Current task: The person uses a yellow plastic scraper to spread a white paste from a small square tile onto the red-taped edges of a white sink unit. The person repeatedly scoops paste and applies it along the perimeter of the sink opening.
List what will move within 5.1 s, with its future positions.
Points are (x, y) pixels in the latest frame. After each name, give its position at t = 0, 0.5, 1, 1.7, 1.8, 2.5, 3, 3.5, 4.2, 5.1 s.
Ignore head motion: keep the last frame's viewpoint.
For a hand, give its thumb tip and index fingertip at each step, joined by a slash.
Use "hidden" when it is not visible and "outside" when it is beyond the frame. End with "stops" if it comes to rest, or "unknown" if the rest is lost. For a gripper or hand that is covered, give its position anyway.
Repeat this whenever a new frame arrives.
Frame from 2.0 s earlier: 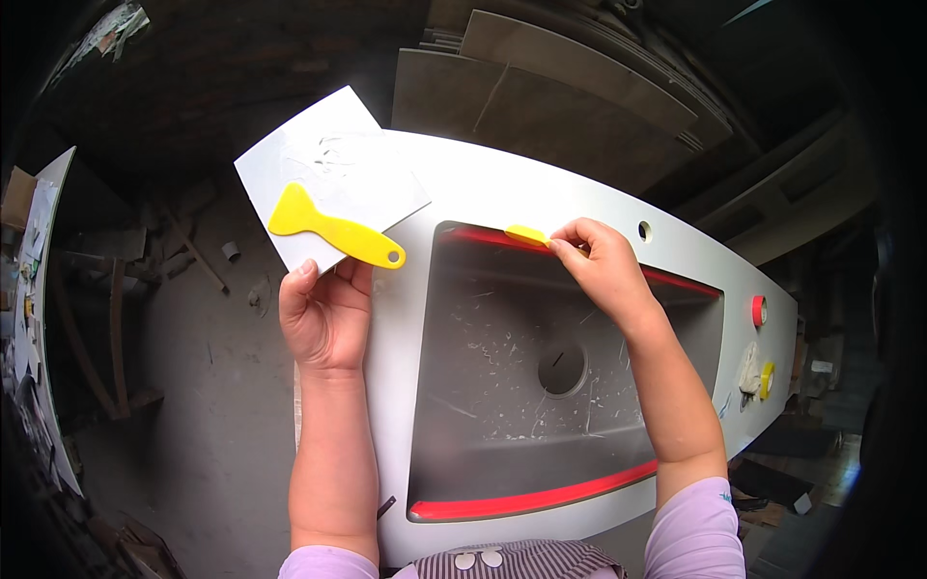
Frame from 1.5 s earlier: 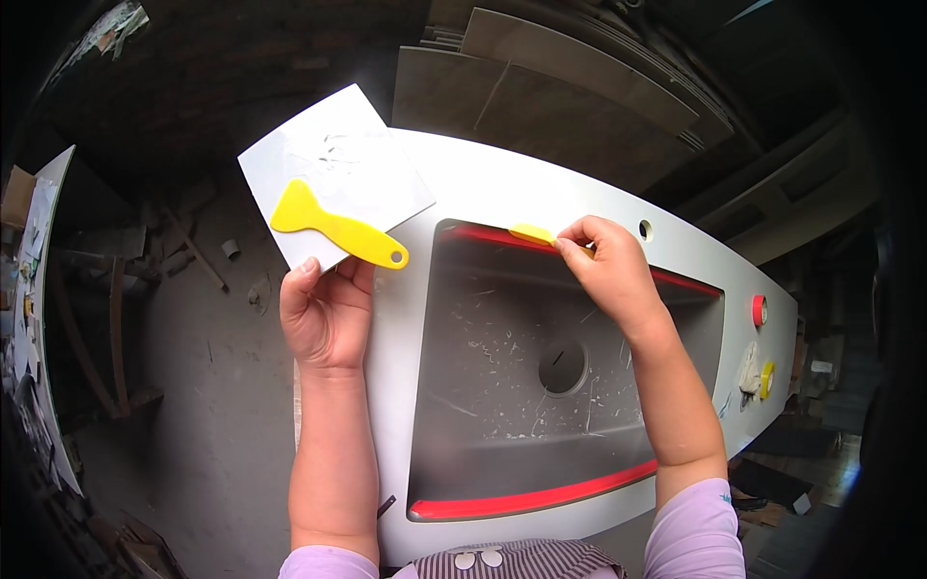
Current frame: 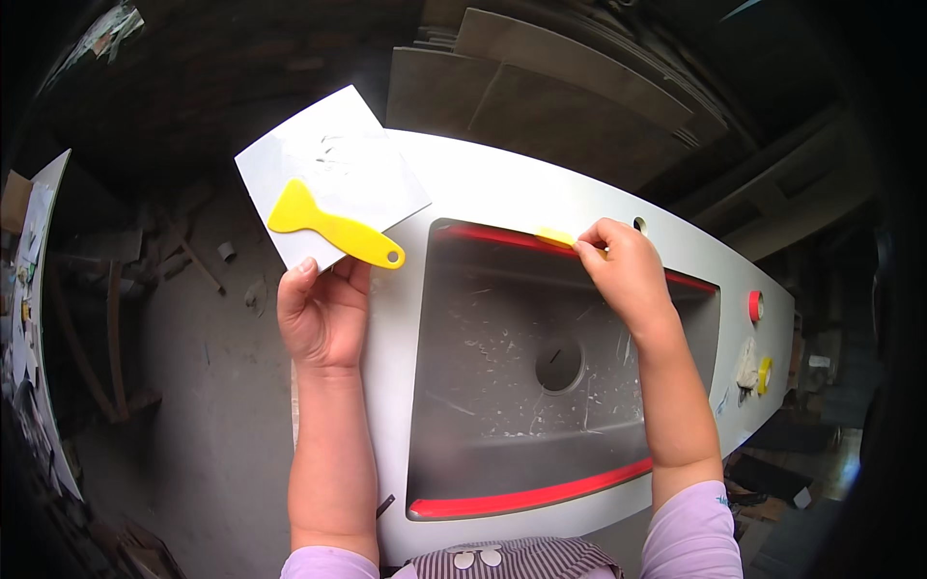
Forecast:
white square tile: (332, 179) (328, 184) (281, 463) (381, 538) (382, 540) (343, 541) (266, 494) (286, 457) (293, 451) (296, 451)
wide yellow plastic scraper: (333, 229) (327, 234) (278, 518) (375, 571) (375, 574) (344, 573) (281, 542) (305, 501) stops
narrow yellow plastic spatula: (571, 242) (651, 303) (586, 479) (429, 570) (427, 571) (449, 569) (472, 531) (439, 520) stops
left hand: (310, 265)/(313, 221) (303, 270)/(306, 226) (265, 542)/(264, 483) outside/(354, 554) outside/(355, 557) outside/(319, 555) (277, 570)/(259, 516) (302, 537)/(279, 474) stops
right hand: (585, 243)/(591, 247) (667, 338)/(661, 308) (613, 493)/(605, 473) (465, 574)/(451, 567) (465, 577)/(450, 570) (496, 573)/(475, 563) (500, 536)/(482, 523) (470, 532)/(452, 518) (474, 528)/(454, 516) (483, 531)/(460, 518)

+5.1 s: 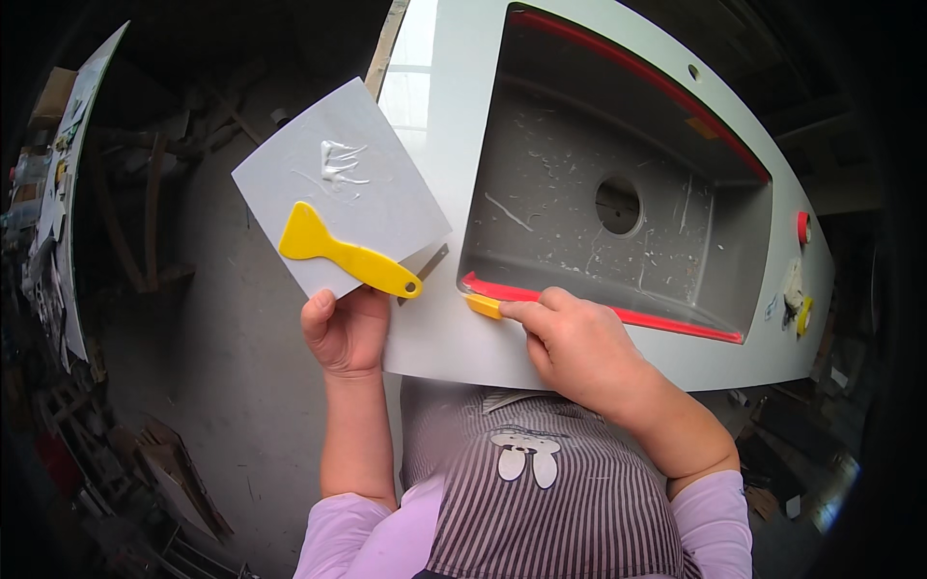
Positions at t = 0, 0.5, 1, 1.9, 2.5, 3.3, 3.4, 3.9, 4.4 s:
white square tile: (342, 191) (342, 194) (344, 193) (340, 195) (326, 195) (669, 339) (687, 351) (692, 375) (649, 404)
wide yellow plastic scraper: (345, 255) (345, 257) (345, 260) (341, 261) (324, 261) (654, 384) (674, 393) (687, 410) (650, 436)
narrow yellow plastic spatula: (495, 310) (592, 298) (520, 311) (558, 300) (694, 324) (758, 358) (758, 361) (736, 378) (733, 357)
left hand: (327, 300)/(321, 232) (326, 300)/(322, 234) (321, 302)/(323, 236) (320, 303)/(322, 236) (307, 305)/(309, 239) (645, 413)/(637, 357) (663, 422)/(659, 376) (680, 439)/(673, 406) (648, 463)/(627, 427)
right hand: (540, 332)/(515, 310) (628, 314)/(607, 292) (558, 319)/(537, 306) (604, 307)/(581, 293) (714, 351)/(707, 319) (774, 366)/(770, 357) (773, 366)/(769, 360) (756, 375)/(749, 375) (753, 352)/(743, 350)

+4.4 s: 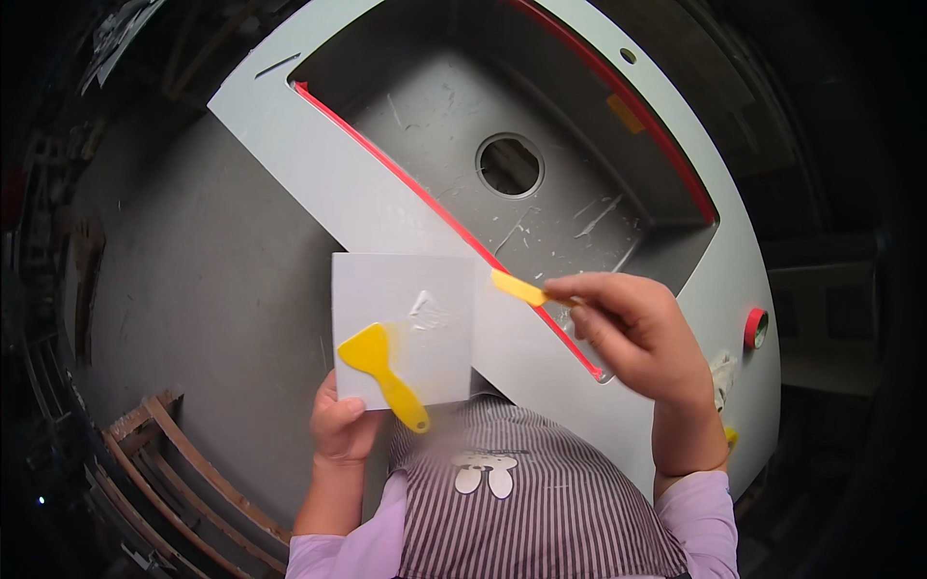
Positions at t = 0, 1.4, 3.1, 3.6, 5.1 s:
white square tile: (403, 330) hidden (349, 313) (345, 312) (400, 355)
wide yellow plastic scraper: (385, 376) hidden (335, 364) (330, 366) (384, 392)
narrow yellow plastic spatula: (533, 295) (503, 273) (482, 253) (590, 298) (538, 348)
right hand: (578, 315)/(555, 294) (535, 292)/(518, 271) (516, 269)/(498, 251) (618, 324)/(605, 294) (570, 368)/(559, 347)

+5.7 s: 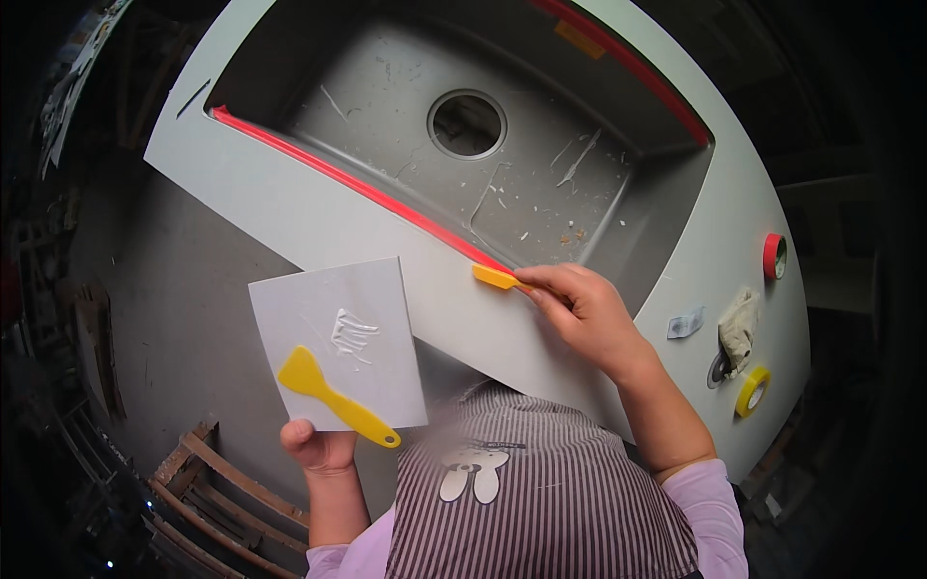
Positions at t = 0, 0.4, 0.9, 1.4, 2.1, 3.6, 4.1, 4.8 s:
white square tile: (339, 347) (341, 347) (344, 346) (389, 343) (441, 348) (362, 341) (370, 337) (396, 339)
wide yellow plastic scraper: (336, 401) (338, 400) (340, 398) (378, 390) (425, 389) (346, 400) (353, 396) (377, 398)
narrow yellow plastic spatula: (507, 281) (531, 293) (521, 288) (559, 332) (494, 349) (588, 341) (592, 339) (695, 344)
right hand: (538, 296)/(525, 276) (563, 302)/(550, 286) (550, 296)/(540, 282) (599, 352)/(580, 327) (538, 391)/(520, 363) (615, 353)/(601, 337) (621, 356)/(606, 337) (709, 368)/(706, 339)

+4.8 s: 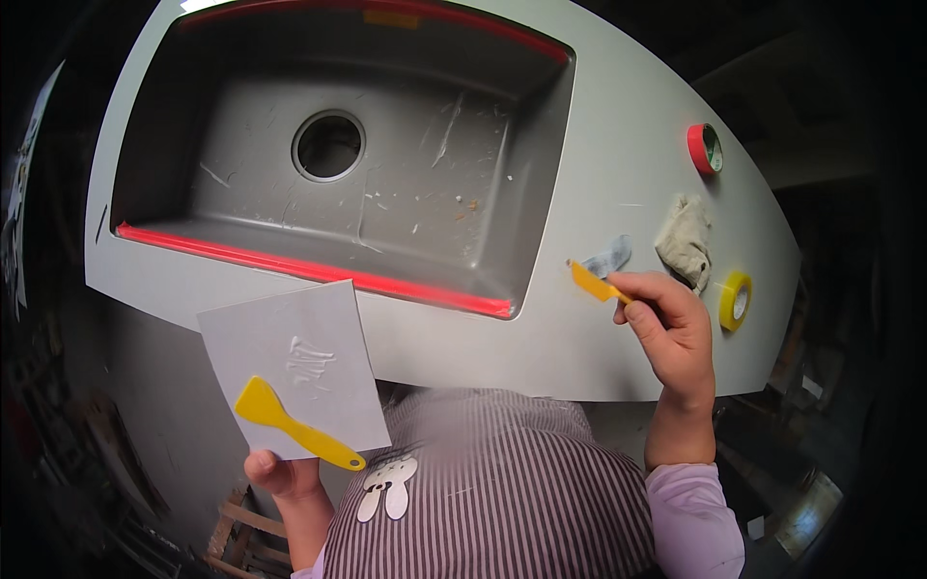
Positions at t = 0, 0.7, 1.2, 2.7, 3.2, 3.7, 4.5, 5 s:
white square tile: (295, 373) (300, 373) (321, 354) (414, 314) (372, 303) (363, 282) (387, 255) (390, 254)
wide yellow plastic scraper: (295, 428) (298, 428) (317, 411) (398, 367) (353, 356) (343, 335) (364, 303) (366, 301)
narrow yellow plastic spatula: (601, 288) (610, 275) (563, 308) (490, 292) (586, 218) (622, 55) (554, 49) (563, 47)
left hand: (267, 462)/(265, 389) (268, 464)/(265, 387) (280, 447)/(282, 372) (347, 404)/(362, 359) (305, 386)/(328, 313) (294, 360)/(317, 285) (314, 321)/(339, 263) (319, 318)/(345, 264)
right hand: (630, 310)/(612, 279) (635, 301)/(624, 271) (598, 326)/(578, 302) (544, 302)/(519, 286) (614, 224)/(588, 212) (644, 78)/(629, 57) (583, 67)/(571, 51) (590, 69)/(577, 51)

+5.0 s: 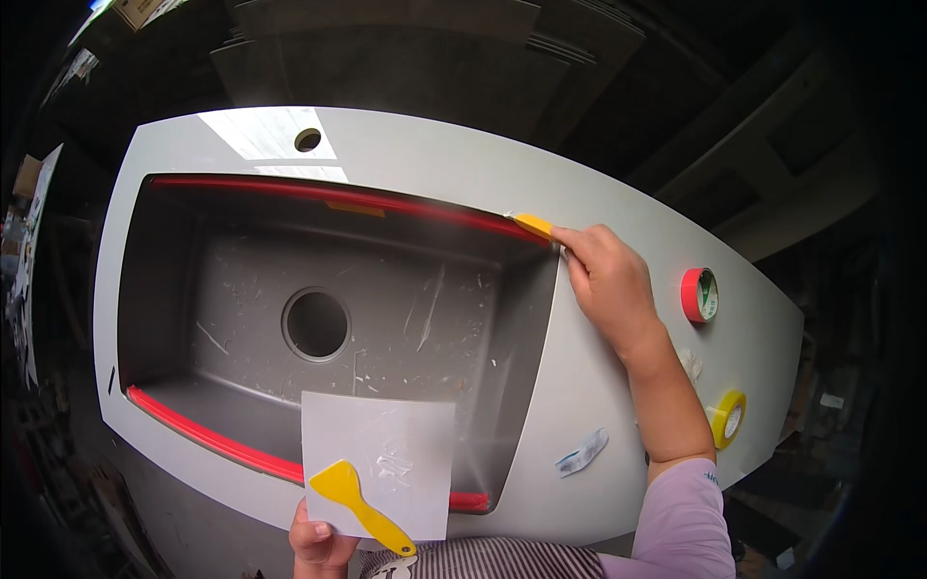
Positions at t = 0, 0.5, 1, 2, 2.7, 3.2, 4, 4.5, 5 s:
white square tile: (378, 466) (376, 467) (376, 469) (386, 467) (371, 460) (391, 474) (386, 493) (390, 484) (338, 483)
wide yellow plastic scraper: (361, 508) (360, 509) (360, 511) (370, 510) (368, 503) (388, 519) (376, 530) (376, 523) (330, 530)
narrow yellow plastic spatula: (545, 230) (551, 230) (512, 218) (523, 303) (463, 454) (441, 487) (507, 490) (507, 496) (662, 433)
left hand: (323, 526)/(340, 471) (323, 528)/(337, 472) (322, 529)/(339, 474) (330, 529)/(348, 477) (339, 540)/(351, 485) (355, 551)/(364, 509) (339, 557)/(357, 502) (339, 550)/(355, 487) (295, 559)/(305, 492)
right hand: (575, 253)/(561, 235) (579, 253)/(566, 234) (548, 243)/(530, 223) (571, 329)/(546, 302) (502, 466)/(483, 450) (489, 494)/(468, 488) (528, 502)/(503, 476) (528, 487)/(498, 489) (670, 434)/(644, 446)

